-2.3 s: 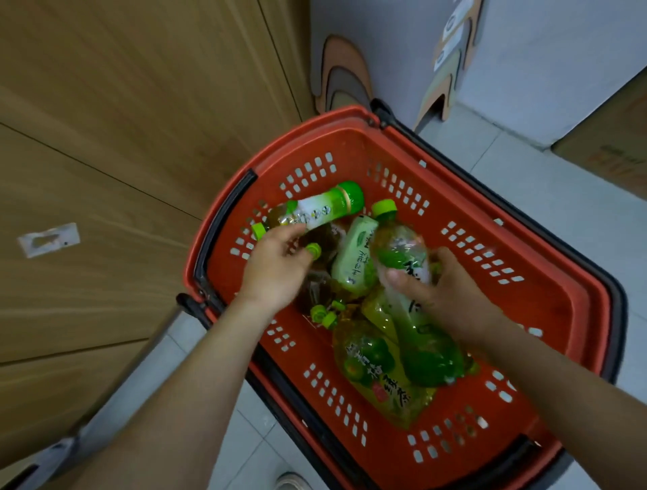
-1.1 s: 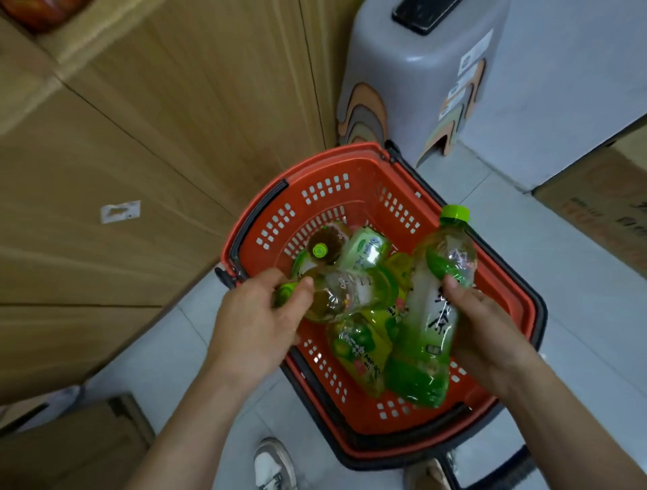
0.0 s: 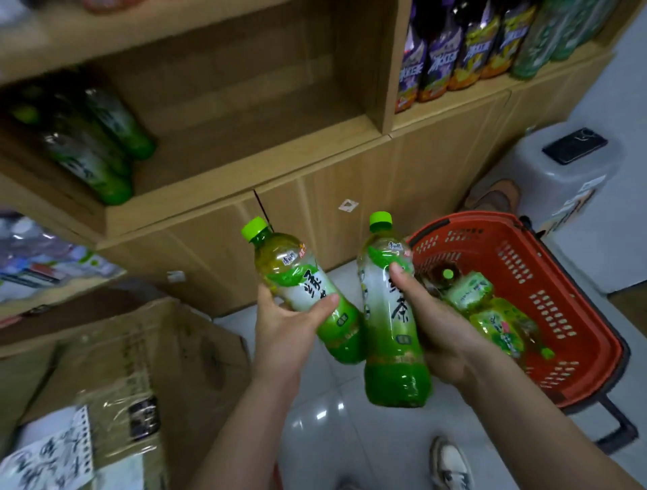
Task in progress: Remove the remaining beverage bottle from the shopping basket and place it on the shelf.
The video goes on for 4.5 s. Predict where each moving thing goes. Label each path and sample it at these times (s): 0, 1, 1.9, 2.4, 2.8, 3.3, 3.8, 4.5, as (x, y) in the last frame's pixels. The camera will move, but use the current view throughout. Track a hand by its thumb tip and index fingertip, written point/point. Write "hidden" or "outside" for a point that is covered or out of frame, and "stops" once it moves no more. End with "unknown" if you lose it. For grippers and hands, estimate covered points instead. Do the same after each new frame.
small green tea bottle: (392, 313) (305, 96) (278, 115) (250, 132) (193, 140) (182, 137) (180, 136) (160, 143)
small green tea bottle: (306, 293) (250, 109) (249, 119) (217, 137) (147, 138) (137, 136) (124, 137) (125, 153)
left hand: (338, 301)/(298, 273) (273, 135)/(247, 113) (269, 156)/(242, 135) (244, 164)/(216, 156) (175, 162)/(146, 154) (162, 151)/(104, 131) (137, 160)/(99, 128) (185, 181)/(155, 152)
right hand: (387, 271)/(358, 294) (301, 101)/(306, 92) (280, 133)/(302, 101) (245, 153)/(264, 124) (187, 159)/(212, 134) (178, 155)/(204, 139) (179, 154)/(198, 130) (159, 167)/(180, 142)

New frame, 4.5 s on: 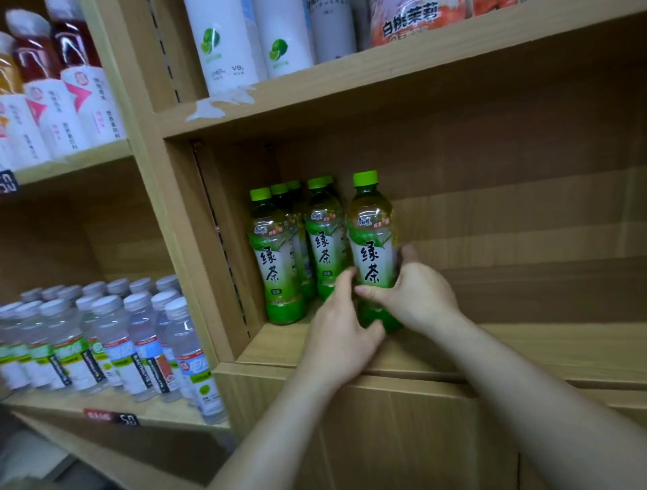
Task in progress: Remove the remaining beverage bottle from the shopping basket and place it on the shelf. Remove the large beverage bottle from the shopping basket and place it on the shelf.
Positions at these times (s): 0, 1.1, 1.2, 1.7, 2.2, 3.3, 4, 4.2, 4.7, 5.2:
small green tea bottle: (372, 251) (311, 245) (312, 256) stops
left hand: (377, 321)/(357, 268) (331, 275)/(318, 246) (379, 255)/(387, 248) outside unknown
right hand: (353, 288)/(394, 266) (360, 268)/(367, 261) (404, 255)/(406, 246) unknown

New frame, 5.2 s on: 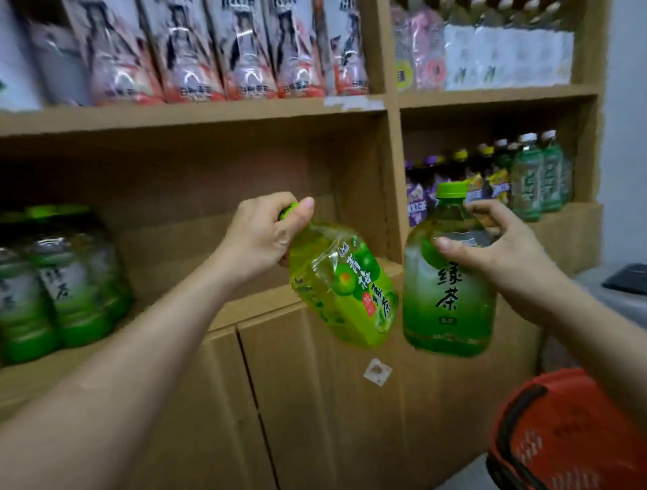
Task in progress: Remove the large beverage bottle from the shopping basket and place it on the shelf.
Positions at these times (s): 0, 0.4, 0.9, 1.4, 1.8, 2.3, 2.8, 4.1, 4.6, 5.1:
large green tea bottle: (449, 278) (308, 241) (293, 247) (286, 245) (286, 243) (300, 237) (314, 226) (325, 216) stops
large green plum tea bottle: (342, 281) (230, 259) (215, 260) (221, 256) (222, 248) (222, 248) (222, 248) (220, 255) (215, 252) (199, 249)
left hand: (312, 196)/(294, 231) (228, 180)/(216, 202) (247, 249)/(192, 201) (220, 248)/(193, 223) (301, 266)/(269, 241) (271, 250)/(257, 223) (320, 246)/(295, 233) (233, 264)/(206, 279) (206, 264)/(187, 248) (186, 273)/(188, 250)
right hand: (434, 247)/(452, 212) (275, 215)/(307, 191) (270, 247)/(291, 216) (282, 260)/(294, 239) (298, 259)/(305, 236) (306, 249)/(326, 239) (332, 254)/(334, 232) (234, 257)/(240, 241) (207, 243)/(230, 240) (207, 232)/(205, 240)

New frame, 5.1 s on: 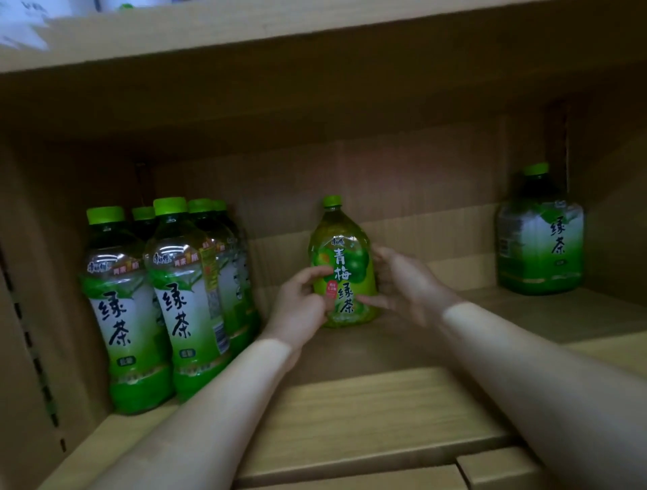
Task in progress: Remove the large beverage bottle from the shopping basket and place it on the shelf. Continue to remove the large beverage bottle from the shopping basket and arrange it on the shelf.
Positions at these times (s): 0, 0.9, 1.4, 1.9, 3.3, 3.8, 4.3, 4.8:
large green plum tea bottle: (342, 268) (326, 269) stops
large green plum tea bottle: hidden hidden hidden hidden hidden outside (645, 318) (463, 288)
left hand: (332, 306)/(336, 272) (359, 273)/(362, 241) unknown
right hand: (363, 247)/(355, 258) (423, 278)/(414, 231) unknown

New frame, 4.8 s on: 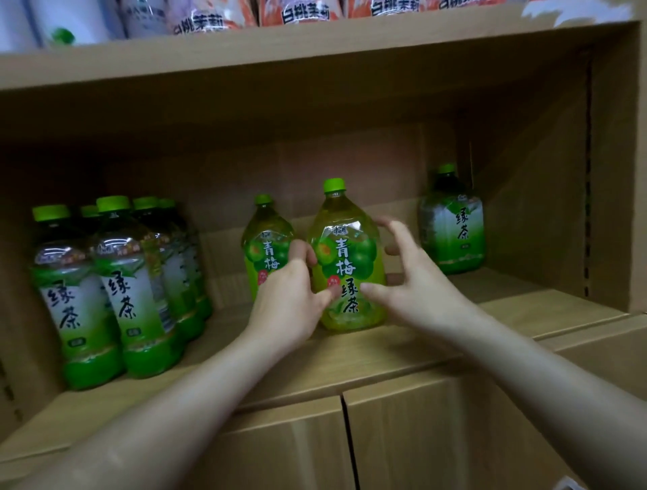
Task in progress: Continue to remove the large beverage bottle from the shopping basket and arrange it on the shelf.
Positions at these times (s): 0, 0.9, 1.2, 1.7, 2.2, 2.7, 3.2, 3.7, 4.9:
large green plum tea bottle: (269, 253) (272, 256) (242, 258) (236, 254) (243, 256) stops
large green plum tea bottle: (346, 263) (314, 247) (288, 253) (287, 253) hidden hidden hidden hidden hidden
left hand: (342, 280)/(315, 259) (286, 279)/(278, 241) (258, 283)/(242, 249) (263, 293)/(277, 245) (645, 394)/outside unknown
right hand: (356, 284)/(366, 220) (317, 277)/(315, 259) (299, 281)/(290, 261) (300, 271)/(302, 231) outside unknown

